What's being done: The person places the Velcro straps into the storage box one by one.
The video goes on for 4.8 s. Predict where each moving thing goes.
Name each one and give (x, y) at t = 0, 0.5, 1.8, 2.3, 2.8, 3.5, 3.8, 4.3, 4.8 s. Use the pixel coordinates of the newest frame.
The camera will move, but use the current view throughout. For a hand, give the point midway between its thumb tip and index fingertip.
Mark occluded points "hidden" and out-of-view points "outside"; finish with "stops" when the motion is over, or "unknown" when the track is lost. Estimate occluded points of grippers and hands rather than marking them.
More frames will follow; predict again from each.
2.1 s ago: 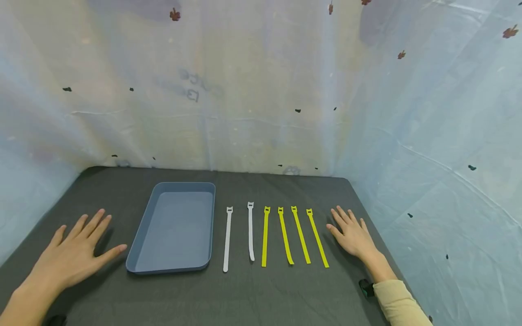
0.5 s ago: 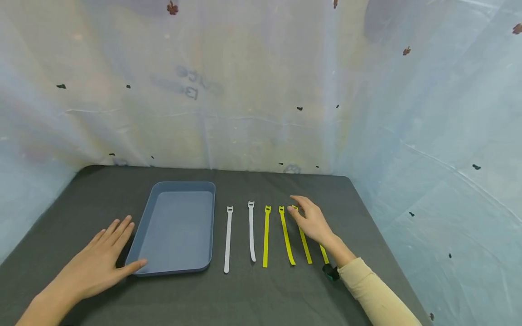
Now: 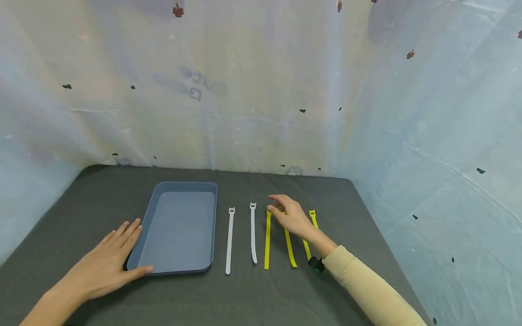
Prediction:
white Velcro strap: (230, 241) (230, 241) (230, 241) (229, 241) (229, 241) (229, 240) (229, 239) (227, 235) (228, 230)
right hand: (264, 203) (244, 204) (225, 214) (225, 216) (226, 218) (224, 217) (223, 214) (223, 209) (223, 202)

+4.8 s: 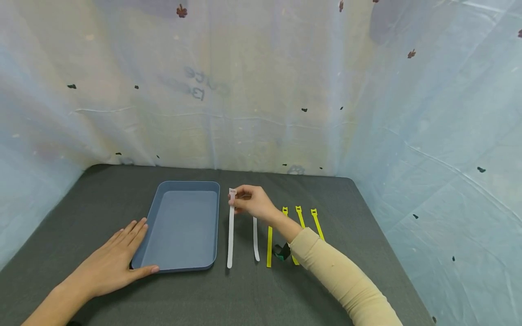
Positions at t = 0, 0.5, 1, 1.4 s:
white Velcro strap: (231, 228) (221, 223) (202, 222) (188, 220)
right hand: (226, 201) (218, 195) (199, 195) (185, 193)

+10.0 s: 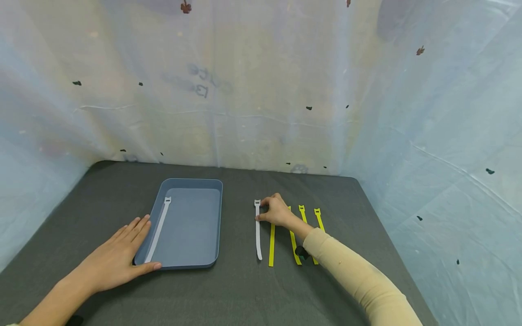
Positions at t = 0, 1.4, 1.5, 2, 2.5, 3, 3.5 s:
white Velcro strap: (258, 231) (258, 231) (258, 231) (256, 228) (252, 225) (241, 217) (227, 209)
right hand: (254, 213) (253, 212) (253, 211) (251, 206) (248, 202) (240, 195) (230, 187)

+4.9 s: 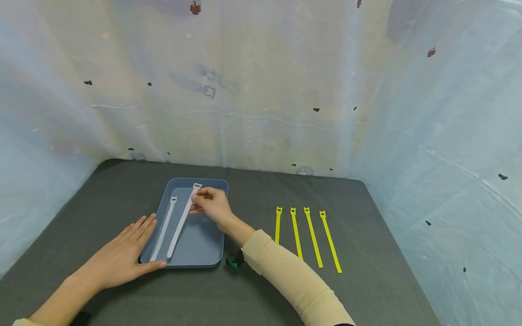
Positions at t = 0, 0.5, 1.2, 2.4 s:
white Velcro strap: (183, 220) (176, 225) stops
right hand: (187, 197) (178, 203) (178, 208) (177, 203)

